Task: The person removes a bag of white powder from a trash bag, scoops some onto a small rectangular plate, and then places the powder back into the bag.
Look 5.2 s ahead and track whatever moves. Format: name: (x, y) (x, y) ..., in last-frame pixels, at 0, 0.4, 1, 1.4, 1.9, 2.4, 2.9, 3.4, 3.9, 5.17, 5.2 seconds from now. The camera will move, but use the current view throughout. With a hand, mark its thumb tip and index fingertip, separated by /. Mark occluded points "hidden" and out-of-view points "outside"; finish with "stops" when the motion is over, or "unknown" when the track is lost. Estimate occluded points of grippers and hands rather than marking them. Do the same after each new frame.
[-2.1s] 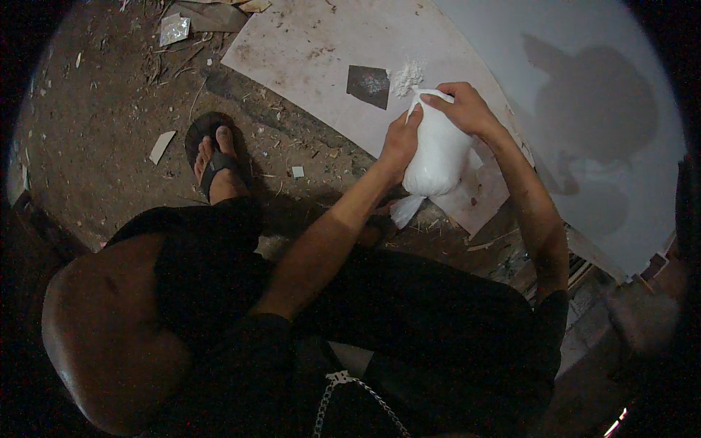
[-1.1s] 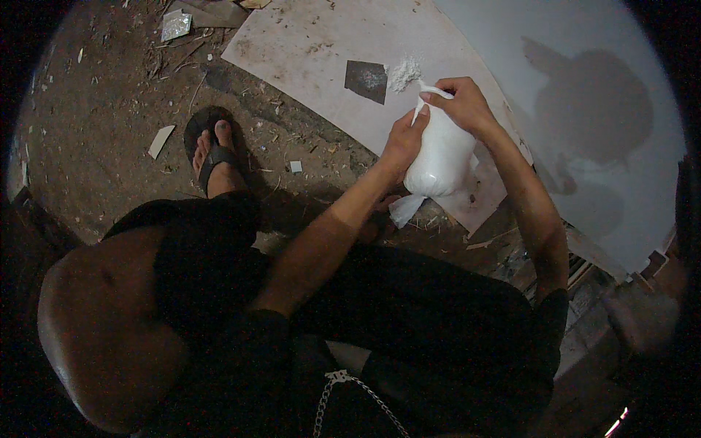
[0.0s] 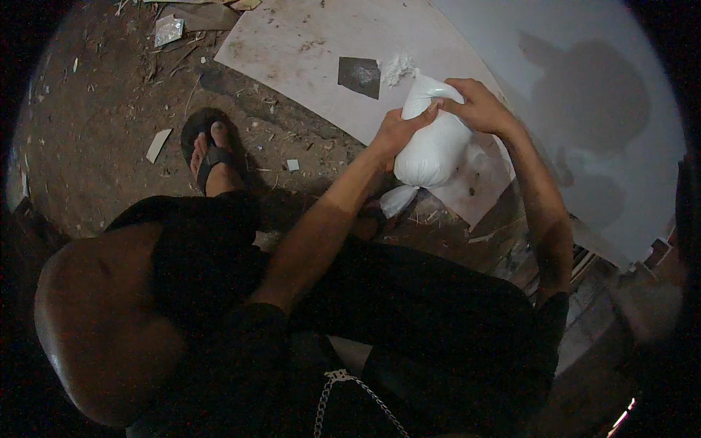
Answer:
left hand: (438, 108)/(436, 121) (436, 107)/(437, 122) (435, 106)/(444, 121) (424, 101)/(439, 116) (428, 102)/(438, 116) (430, 107)/(439, 119) (431, 105)/(440, 119) (428, 107)/(435, 117) (421, 99)/(425, 108) stops
right hand: (438, 103)/(443, 89) (439, 98)/(439, 96) (431, 95)/(436, 101) (431, 90)/(432, 95) (426, 89)/(436, 91) (426, 89)/(432, 94) (426, 91)/(437, 96) (423, 85)/(434, 92) (420, 82)/(432, 89) (432, 91)/(437, 84) (434, 91)/(438, 81)

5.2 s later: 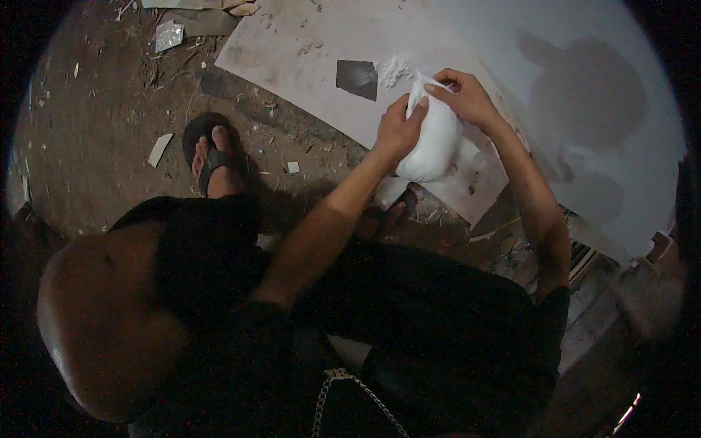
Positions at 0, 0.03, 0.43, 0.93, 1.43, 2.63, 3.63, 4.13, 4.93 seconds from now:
plastic bag of white powder: (430, 135) (428, 135) (426, 130) stops
left hand: (423, 100)/(424, 107) (423, 101)/(421, 107) (426, 105)/(418, 105) (426, 105)/(416, 102) (423, 98)/(412, 92) stops
right hand: (428, 92)/(434, 85) (430, 92)/(434, 82) (439, 86)/(435, 63) (426, 91)/(428, 85) (425, 83)/(427, 82) (418, 83)/(420, 83) (431, 76)/(433, 73) (433, 80)/(433, 76) (435, 82)/(433, 74)

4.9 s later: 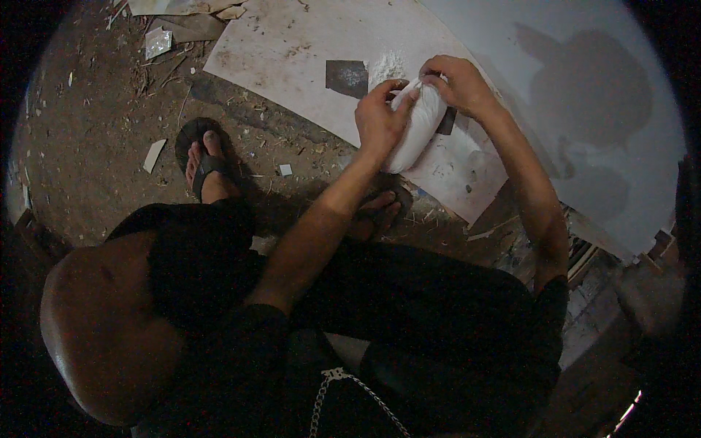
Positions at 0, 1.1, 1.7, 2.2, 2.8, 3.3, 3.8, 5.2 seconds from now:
plastic bag of white powder: (416, 126) (416, 130) (414, 128) (412, 128) (428, 139) (416, 128) (422, 126) (410, 142)
left hand: (415, 92)/(404, 88) (411, 96)/(400, 90) (419, 99)/(397, 85) (430, 132)/(393, 84) (426, 98)/(427, 109) (427, 109)/(405, 89) (435, 114)/(420, 83) (439, 119)/(441, 108)
right hand: (428, 79)/(426, 71) (421, 68)/(426, 56) (424, 81)/(427, 76) (421, 103)/(429, 91) (427, 94)/(430, 95) (441, 92)/(444, 68) (444, 91)/(446, 81) (449, 92)/(440, 102)

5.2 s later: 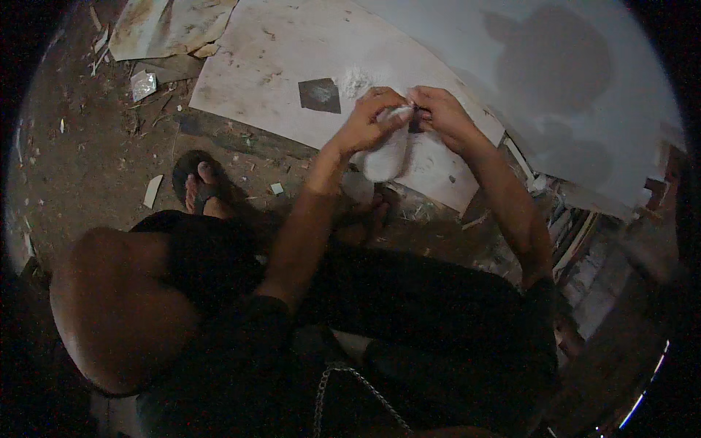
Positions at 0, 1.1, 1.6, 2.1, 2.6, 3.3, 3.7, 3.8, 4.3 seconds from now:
plastic bag of white powder: (386, 146) (406, 146) (404, 158) (397, 146) (397, 152) (385, 151) stops
left hand: (408, 119)/(409, 109) (425, 145)/(428, 140) (397, 152)/(404, 148) (410, 132)/(410, 131) (412, 132)/(412, 129) (420, 129)/(421, 127) (423, 122)/(420, 122) (421, 122)/(421, 121) (421, 124)/(415, 122)
right hand: (414, 93)/(407, 104) (465, 127)/(455, 131) (462, 152)/(455, 152) (452, 230)/(454, 222) (417, 150)/(423, 140) (407, 140)/(414, 143) (409, 145)/(419, 145) (411, 143)/(422, 143) (424, 135)/(420, 133)

